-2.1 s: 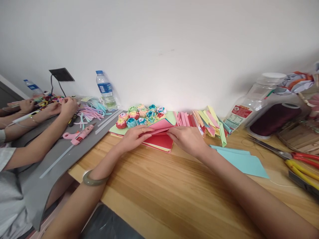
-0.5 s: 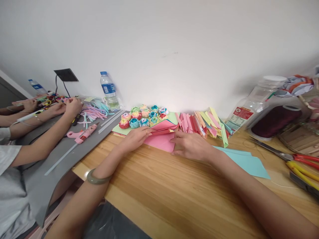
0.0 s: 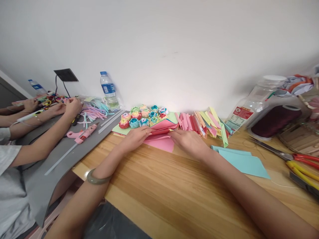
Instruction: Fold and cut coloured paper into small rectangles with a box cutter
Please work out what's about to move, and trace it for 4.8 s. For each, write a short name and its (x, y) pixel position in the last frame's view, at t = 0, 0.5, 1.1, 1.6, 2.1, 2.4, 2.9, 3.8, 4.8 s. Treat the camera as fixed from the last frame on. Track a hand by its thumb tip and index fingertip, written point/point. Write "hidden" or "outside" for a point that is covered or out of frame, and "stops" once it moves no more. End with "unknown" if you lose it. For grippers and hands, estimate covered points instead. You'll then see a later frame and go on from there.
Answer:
left hand: (149, 133)/(155, 131) (150, 133)/(155, 132) (150, 133)/(155, 131) (152, 139)/(155, 136) (152, 138)/(146, 142) (149, 135)/(149, 137) (153, 142)/(155, 137) (153, 137)/(155, 136) (153, 137)/(155, 135)
right hand: (173, 140)/(172, 139) (166, 149)/(169, 146) (165, 144)/(167, 142) (175, 131)/(174, 133) (171, 134)/(171, 133) (170, 139)/(168, 133) (166, 143)/(162, 130) (167, 142)/(165, 131) (172, 138)/(171, 137)

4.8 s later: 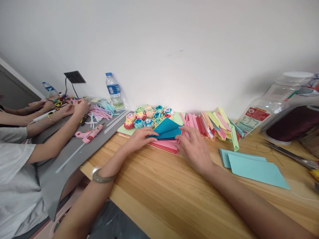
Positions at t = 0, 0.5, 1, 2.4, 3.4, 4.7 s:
left hand: (158, 139)/(160, 136) (157, 138)/(159, 135) (157, 138)/(158, 134) (157, 137)/(159, 137) (157, 138)/(159, 137) (154, 133)/(166, 130)
right hand: (178, 141)/(176, 139) (181, 140)/(173, 134) (178, 142)/(173, 141) (172, 145)/(172, 144) (172, 147)/(176, 150) (162, 148)/(162, 140)

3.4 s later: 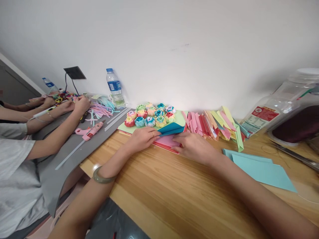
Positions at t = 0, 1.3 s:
left hand: (159, 136)/(161, 135) (156, 132)/(167, 128)
right hand: (174, 146)/(178, 149) (164, 147)/(164, 138)

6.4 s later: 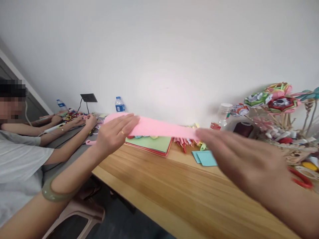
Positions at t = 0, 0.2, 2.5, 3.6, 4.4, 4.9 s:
large pink paper sheet: (155, 127) (145, 148) (149, 141) (151, 141) (157, 181) (157, 181)
cluster of multicoloured paper flowers: hidden (149, 127) (149, 127) (151, 133) (153, 136) (147, 129)
left hand: (130, 129)/(140, 120) (124, 155)/(135, 147) (135, 145)/(138, 142) (146, 171)/(152, 169) (161, 160)/(162, 145) (143, 137)/(151, 132)
right hand: (215, 148)/(198, 136) (188, 168)/(175, 162) unknown

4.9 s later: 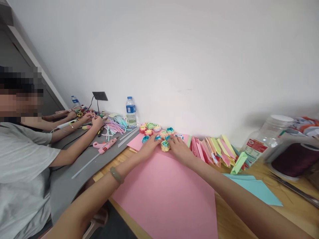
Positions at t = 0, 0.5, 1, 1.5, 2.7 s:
large pink paper sheet: (167, 196) (167, 196) (172, 198) (207, 221) (198, 235)
left hand: (155, 145)/(163, 140) (149, 148)/(142, 136) (162, 206)/(171, 187) outside outside
right hand: (167, 149)/(167, 141) (171, 145)/(172, 136) outside/(193, 208) outside unknown

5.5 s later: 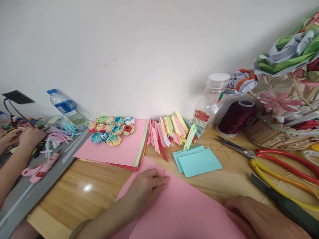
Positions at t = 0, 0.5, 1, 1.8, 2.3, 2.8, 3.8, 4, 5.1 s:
large pink paper sheet: (179, 209) (178, 210) (175, 211) (177, 208) (176, 211) (181, 212) (197, 219) (189, 219) (190, 218)

